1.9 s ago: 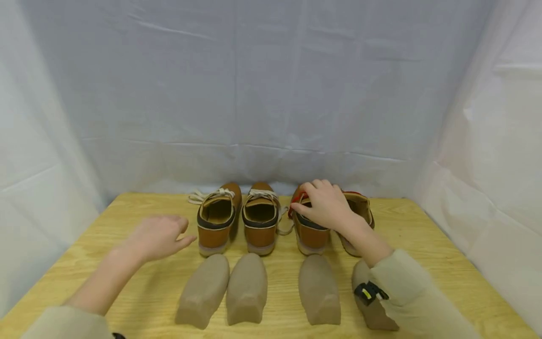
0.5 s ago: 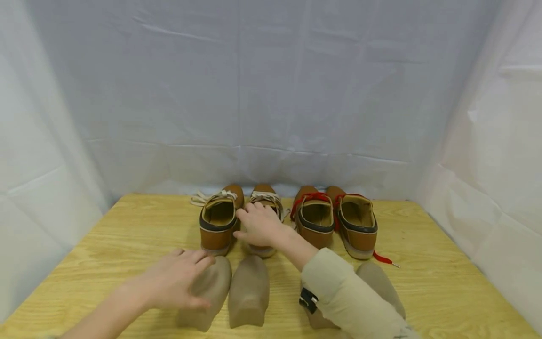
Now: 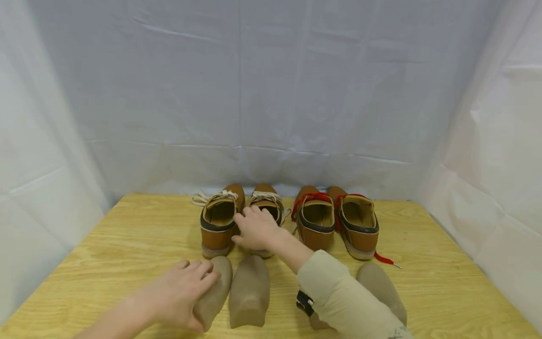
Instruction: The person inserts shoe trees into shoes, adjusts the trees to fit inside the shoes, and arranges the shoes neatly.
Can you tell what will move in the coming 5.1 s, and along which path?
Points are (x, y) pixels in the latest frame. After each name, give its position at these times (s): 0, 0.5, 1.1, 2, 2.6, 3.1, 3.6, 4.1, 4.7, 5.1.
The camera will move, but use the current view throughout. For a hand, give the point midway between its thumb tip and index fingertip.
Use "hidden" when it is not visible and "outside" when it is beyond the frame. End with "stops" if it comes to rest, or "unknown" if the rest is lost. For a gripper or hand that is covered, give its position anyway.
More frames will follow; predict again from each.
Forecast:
beige shoe tree: (212, 294) (212, 294) (212, 294) (212, 296) (212, 294) (211, 287) (205, 267) (200, 254) (199, 228) (203, 222)
left hand: (208, 298) (208, 300) (210, 302) (209, 304) (209, 304) (206, 295) (199, 275) (194, 262) (194, 233) (199, 226)

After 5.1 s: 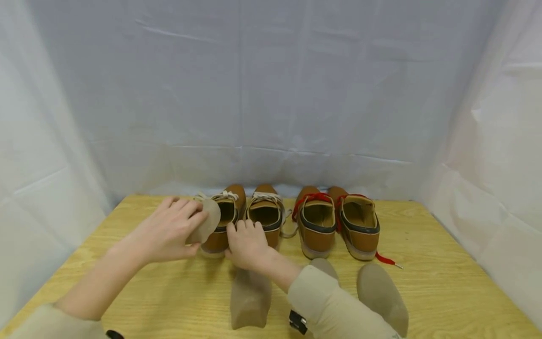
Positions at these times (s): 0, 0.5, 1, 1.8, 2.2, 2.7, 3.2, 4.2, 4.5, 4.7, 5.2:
beige shoe tree: (203, 222) (208, 223) (211, 223) (215, 222) (215, 220) (214, 220) (217, 218) (222, 215) stops
left hand: (199, 226) (203, 226) (208, 226) (211, 223) (210, 223) (208, 220) (209, 215) (212, 213) stops

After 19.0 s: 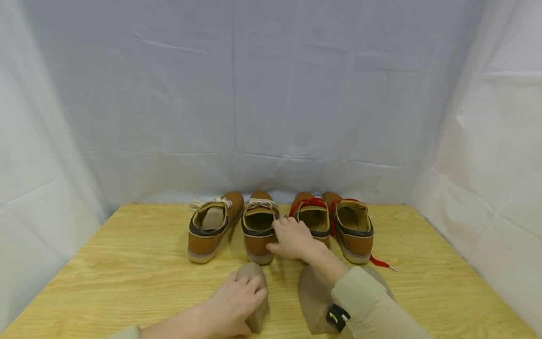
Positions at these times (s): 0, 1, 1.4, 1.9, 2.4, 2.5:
beige shoe tree: (252, 299) (247, 296) (243, 293) (246, 282) (245, 263) (244, 258)
left hand: (250, 312) (236, 304) (233, 300) (233, 289) (234, 270) (234, 264)

